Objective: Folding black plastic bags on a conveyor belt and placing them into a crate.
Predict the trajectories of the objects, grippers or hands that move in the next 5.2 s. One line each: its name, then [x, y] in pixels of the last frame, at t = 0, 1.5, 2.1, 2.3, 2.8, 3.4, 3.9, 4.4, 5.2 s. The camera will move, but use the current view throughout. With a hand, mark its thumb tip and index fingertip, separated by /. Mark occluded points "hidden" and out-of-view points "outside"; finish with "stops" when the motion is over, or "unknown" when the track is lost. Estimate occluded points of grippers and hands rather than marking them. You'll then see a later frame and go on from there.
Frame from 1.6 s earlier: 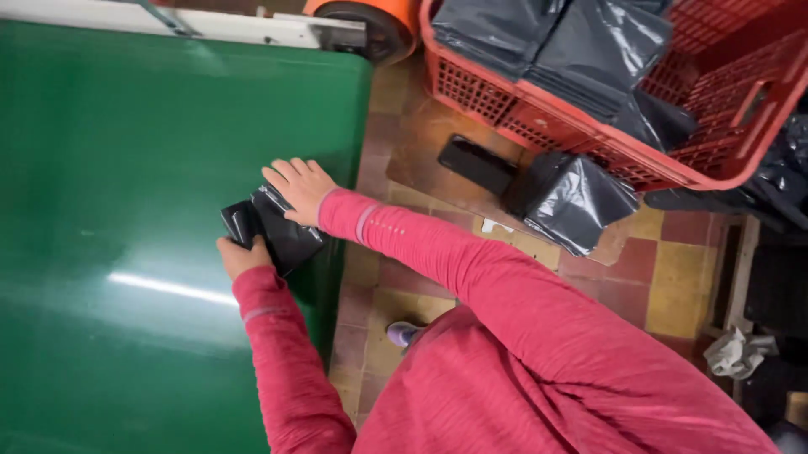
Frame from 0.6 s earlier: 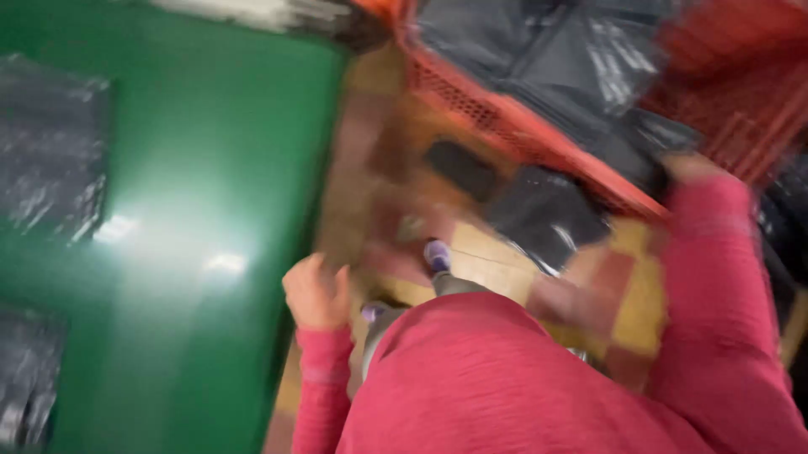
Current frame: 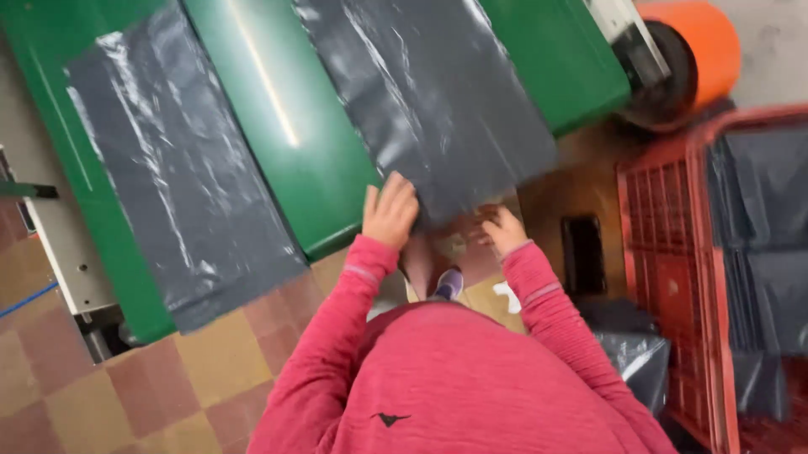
black plastic bag: [429, 95] [453, 110] [452, 130] [465, 151] [477, 150] [436, 182] stops
black plastic bag: [183, 170] [183, 170] [183, 170] [183, 170] [183, 170] [183, 170] [169, 259] [140, 266] [200, 171]
left hand: [414, 218]/[410, 198] [387, 102]/[422, 101] [414, 198]/[410, 165] [446, 206]/[441, 202] [454, 140]/[443, 143] [314, 320]/[307, 314] [253, 301]/[252, 302] [249, 303]/[247, 291] [200, 149]/[189, 144]
right hand: [483, 227]/[479, 213] [511, 67]/[511, 48] [512, 170]/[498, 147] [457, 207]/[444, 176] [509, 165]/[499, 162] [420, 284]/[420, 283] [378, 240]/[370, 252] [348, 258]/[356, 230] [308, 121]/[325, 115]

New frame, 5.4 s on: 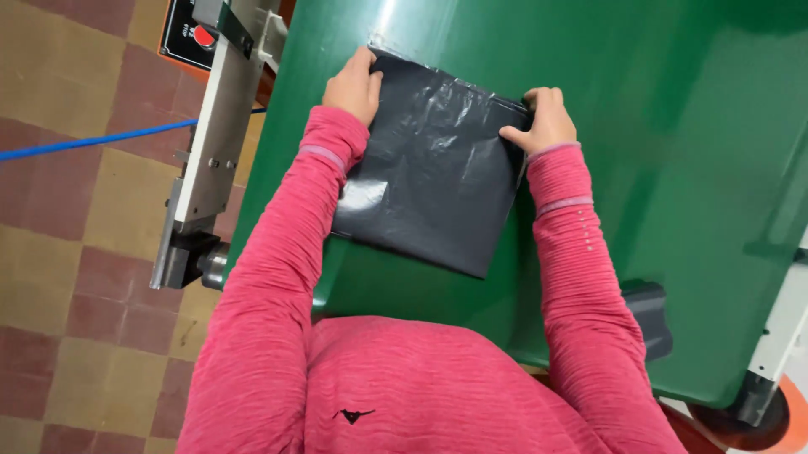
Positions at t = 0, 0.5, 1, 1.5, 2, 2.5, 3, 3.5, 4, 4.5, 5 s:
black plastic bag: [648, 320] [648, 320] [648, 320] [648, 320] [648, 320] [776, 381] [750, 347] outside outside hidden hidden
black plastic bag: [432, 164] [447, 167] [439, 216] [449, 225] [488, 248] [772, 376] [742, 339] [746, 416] outside hidden hidden
left hand: [379, 72]/[369, 61] [362, 82]/[418, 102] [368, 257]/[376, 230] [436, 209]/[427, 218] [474, 230]/[468, 216] [755, 331]/[743, 314] [747, 323]/[767, 295] outside outside [619, 426]/[642, 416] [574, 402]/[608, 378]
right hand: [505, 128]/[533, 91] [525, 167]/[531, 167] [488, 265]/[489, 263] [434, 273]/[426, 267] [492, 269]/[495, 258] [758, 386]/[799, 401] [743, 352]/[798, 366] outside outside outside [636, 402]/[635, 386]

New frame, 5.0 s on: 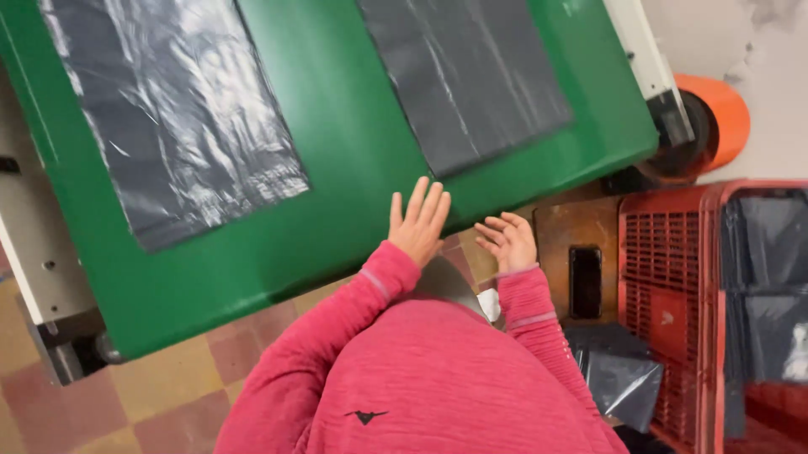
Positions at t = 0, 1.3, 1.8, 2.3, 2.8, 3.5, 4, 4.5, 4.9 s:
black plastic bag: [465, 69] [435, 113] [434, 138] [450, 146] [444, 161] [462, 154] [460, 140] stops
black plastic bag: [177, 107] [177, 107] [177, 107] [177, 107] [177, 107] [177, 107] [155, 192] [201, 166] [159, 170]
left hand: [440, 240]/[442, 193] [368, 72]/[353, 54] [343, 91]/[395, 96] [394, 179]/[391, 154] [446, 158]/[433, 175] [407, 136]/[382, 138] [165, 279]/[157, 260] [187, 239]/[183, 234] [177, 254]/[179, 238]
right hand: [508, 224]/[505, 214] [486, 53]/[496, 19] [491, 122]/[490, 115] [506, 177]/[499, 165] [445, 208]/[429, 201] [478, 186]/[492, 177] [356, 262]/[361, 257] [348, 217]/[347, 224] [323, 225]/[334, 200]

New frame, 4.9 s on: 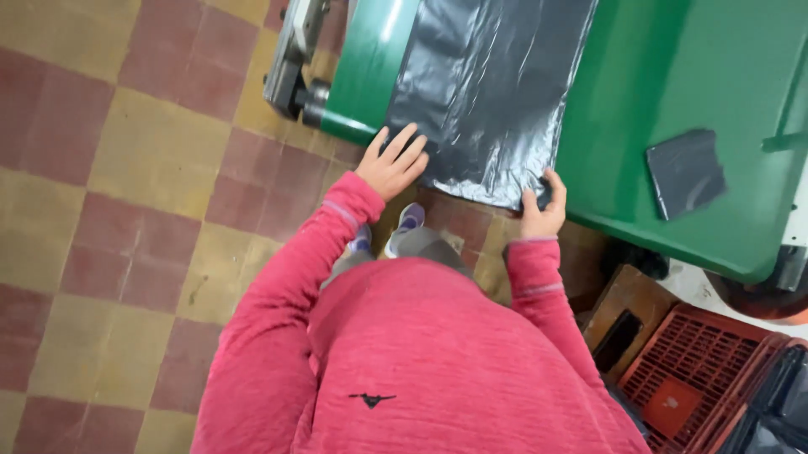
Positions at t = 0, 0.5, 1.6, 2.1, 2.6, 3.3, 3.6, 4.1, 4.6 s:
black plastic bag: [686, 174] [686, 174] [686, 174] [686, 174] [686, 174] [733, 212] [709, 192] [699, 247] [689, 450]
black plastic bag: [492, 88] [506, 14] [471, 54] [471, 83] [512, 103] [694, 198] [676, 177] [656, 211] [680, 445]
left hand: [413, 167]/[424, 153] outside outside [405, 119]/[397, 117] [520, 60]/[509, 54] [747, 183]/[734, 169] [723, 176]/[715, 160] [698, 227]/[714, 215] [711, 325]/[730, 322]
right hand: [531, 188]/[558, 169] [622, 78]/[626, 55] [554, 86]/[556, 72] [493, 151]/[498, 112] [531, 143]/[532, 127] [748, 240]/[778, 251] [723, 214]/[751, 218] [735, 266]/outside outside

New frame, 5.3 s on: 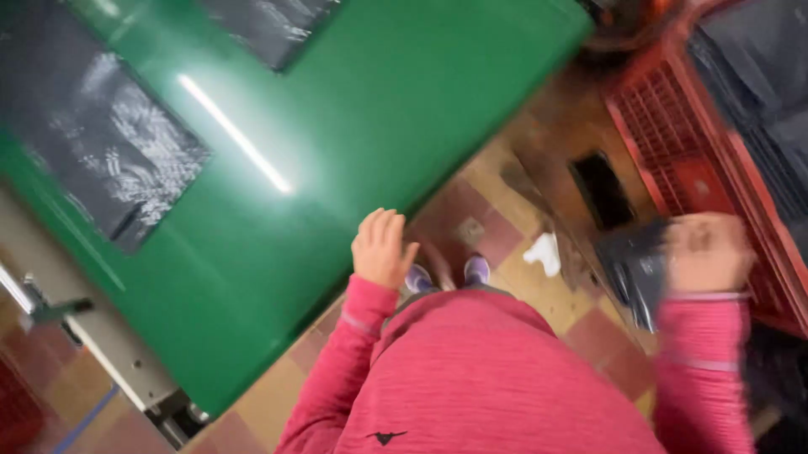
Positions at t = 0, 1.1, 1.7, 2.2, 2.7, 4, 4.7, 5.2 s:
black plastic bag: [271, 25] [283, 149] [291, 137] [302, 155] [321, 151] [387, 100] stops
black plastic bag: [95, 120] [95, 120] [95, 120] [95, 120] [95, 120] [95, 120] [193, 291] [199, 294]
left hand: [413, 241]/[400, 212] [180, 184]/[185, 190] [198, 152]/[192, 155] [200, 186]/[247, 159] [272, 233]/[251, 219] [252, 323]/[229, 311] [217, 363]/[220, 363] [242, 339]/[237, 333]
right hand: [684, 233]/[679, 228] [349, 87]/[347, 66] [275, 63]/[257, 33] [293, 133]/[279, 133] [338, 170]/[312, 161] [355, 254]/[359, 251] [313, 269]/[314, 266] [305, 271]/[303, 269]

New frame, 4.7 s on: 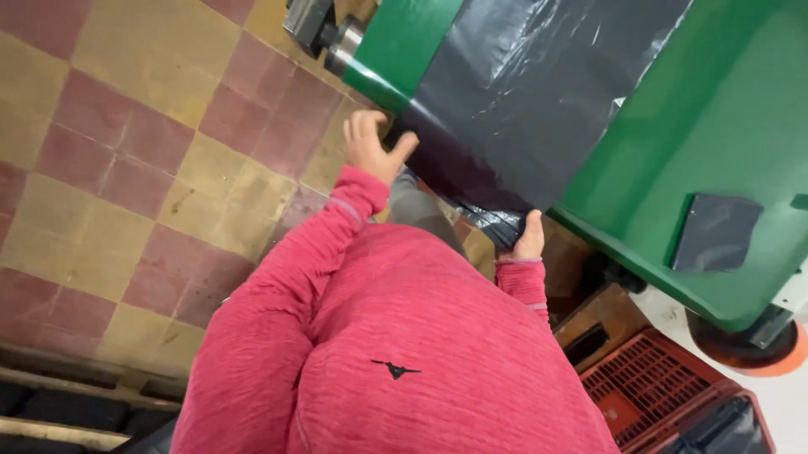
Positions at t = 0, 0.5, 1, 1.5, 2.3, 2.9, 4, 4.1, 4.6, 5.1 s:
black plastic bag: [717, 233] [717, 233] [717, 233] [717, 233] [717, 233] [717, 233] [717, 233] [717, 233] [708, 244] [683, 328]
black plastic bag: [530, 101] [527, 114] [514, 108] [553, 84] outside outside [596, 90] [600, 110] [741, 259] [673, 318]
left hand: [410, 137]/[389, 123] [462, 172]/[470, 166] [474, 170]/[474, 166] [460, 176]/[476, 167] outside outside [626, 57]/[622, 26] [640, 85]/[644, 63] [750, 235]/[761, 209] [712, 345]/[742, 354]
right hand: [539, 213]/[526, 198] [538, 207]/[528, 193] [548, 202]/[529, 183] [541, 218]/[557, 205] outside [659, 25]/outside [578, 121]/[571, 122] [584, 141]/[583, 141] [722, 272]/[755, 297] [709, 364]/[767, 372]

